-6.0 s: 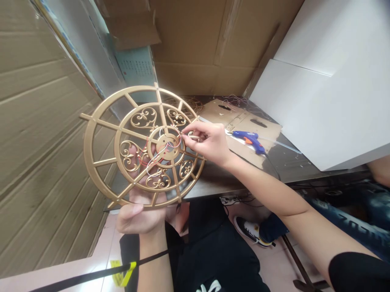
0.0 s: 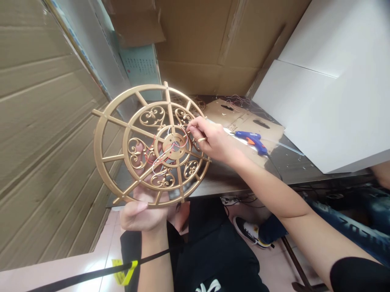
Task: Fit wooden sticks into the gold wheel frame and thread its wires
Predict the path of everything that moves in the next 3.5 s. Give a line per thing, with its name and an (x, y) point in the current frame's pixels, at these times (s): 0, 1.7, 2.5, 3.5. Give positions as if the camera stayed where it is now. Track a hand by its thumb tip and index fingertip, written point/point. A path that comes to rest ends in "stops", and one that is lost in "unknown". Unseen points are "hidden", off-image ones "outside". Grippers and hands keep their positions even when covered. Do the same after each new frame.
right hand: (192, 130)/(190, 133) (197, 140)/(190, 142) (193, 141)/(189, 140) (193, 141)/(193, 140)

